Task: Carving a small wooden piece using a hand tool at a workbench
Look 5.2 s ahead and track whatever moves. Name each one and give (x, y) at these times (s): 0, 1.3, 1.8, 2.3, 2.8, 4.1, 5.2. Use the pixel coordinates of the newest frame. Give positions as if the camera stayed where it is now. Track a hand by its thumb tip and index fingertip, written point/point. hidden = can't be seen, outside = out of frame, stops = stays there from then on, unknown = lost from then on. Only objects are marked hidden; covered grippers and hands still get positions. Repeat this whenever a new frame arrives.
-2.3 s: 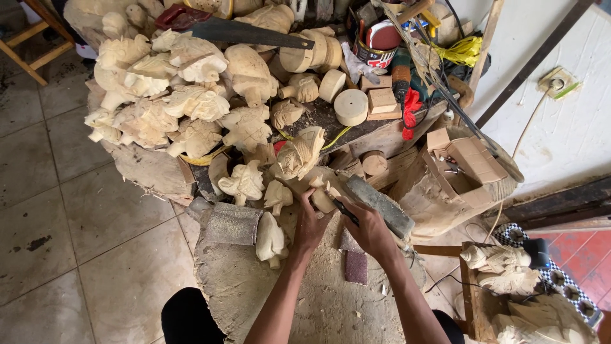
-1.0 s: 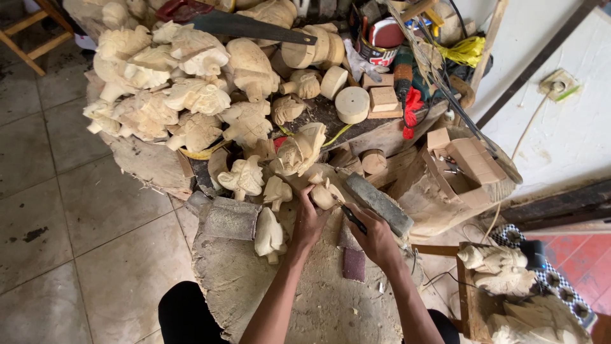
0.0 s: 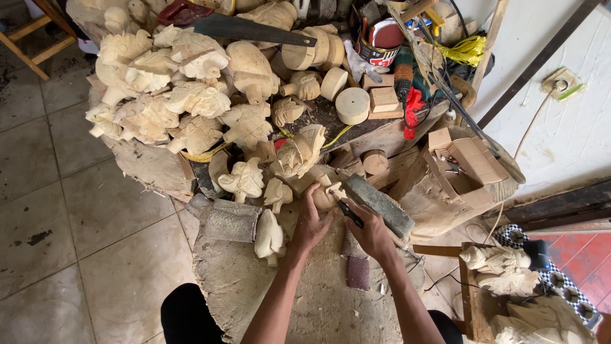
black-handled carving knife: (347, 211) (348, 206) (350, 205) (348, 204) (351, 205) (360, 206) (356, 207)
right hand: (345, 222)/(342, 199) (347, 212)/(343, 196) (351, 211)/(348, 196) (348, 212)/(344, 195) (351, 210)/(348, 193) (358, 212)/(357, 193) (354, 215)/(353, 201)

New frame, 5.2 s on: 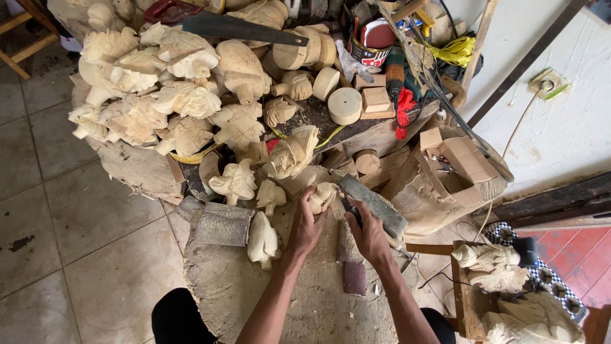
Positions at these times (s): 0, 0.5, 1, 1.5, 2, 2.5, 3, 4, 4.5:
black-handled carving knife: (349, 208) (347, 209) (345, 210) (342, 212) (343, 213) (341, 217) (339, 219) (349, 203) (348, 206)
right hand: (348, 216)/(347, 202) (345, 218)/(344, 202) (344, 221)/(343, 205) (342, 223)/(340, 207) (343, 226)/(341, 211) (340, 229)/(337, 214) (338, 231)/(336, 220) (347, 214)/(344, 202) (349, 219)/(345, 208)

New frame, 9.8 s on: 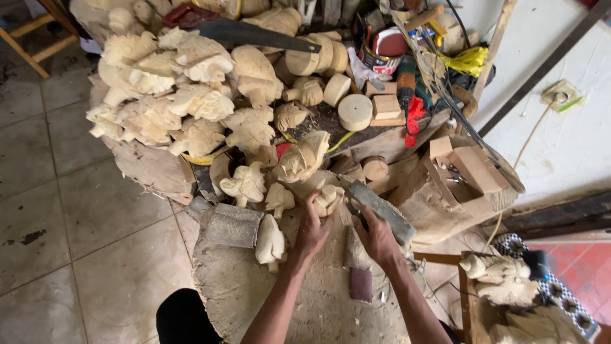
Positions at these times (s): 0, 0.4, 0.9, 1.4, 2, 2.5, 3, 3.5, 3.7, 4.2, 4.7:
right hand: (354, 221)/(351, 206) (357, 221)/(354, 209) (360, 219)/(356, 207) (362, 219)/(357, 206) (367, 225)/(362, 196) (360, 224)/(356, 202) (354, 223)/(352, 204) (362, 226)/(358, 205) (358, 225)/(354, 205) (356, 220)/(354, 202) (363, 226)/(357, 205)

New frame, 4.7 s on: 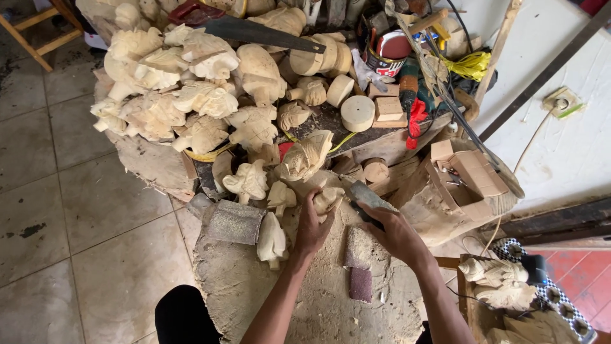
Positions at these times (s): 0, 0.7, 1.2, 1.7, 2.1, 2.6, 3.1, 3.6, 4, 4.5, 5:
black-handled carving knife: (361, 213) (359, 215) (356, 221) (355, 221) (357, 220) (353, 213) (358, 210) (350, 209) (349, 208) (351, 208) (355, 211)
right hand: (363, 225)/(357, 204) (362, 230)/(358, 210) (357, 234)/(351, 215) (357, 233)/(349, 214) (359, 235)/(351, 213) (355, 224)/(351, 206) (363, 220)/(359, 206) (354, 219)/(350, 207) (354, 220)/(350, 207) (358, 222)/(354, 209) (361, 222)/(358, 209)

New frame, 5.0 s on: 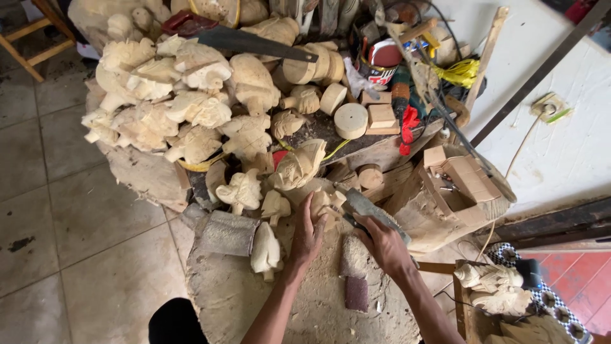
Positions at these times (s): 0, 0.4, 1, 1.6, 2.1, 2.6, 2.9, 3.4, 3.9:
small carved wooden head: (326, 203) (327, 203) (327, 204) (327, 205) (325, 203) (330, 201) (337, 209) (332, 203) (333, 202)
left hand: (325, 215)/(313, 193) (326, 216)/(315, 194) (326, 215)/(315, 193) (325, 215)/(314, 193) (324, 214)/(312, 192) (324, 213)/(323, 189) (347, 224)/(333, 191) (338, 219)/(327, 185) (339, 219)/(328, 183)

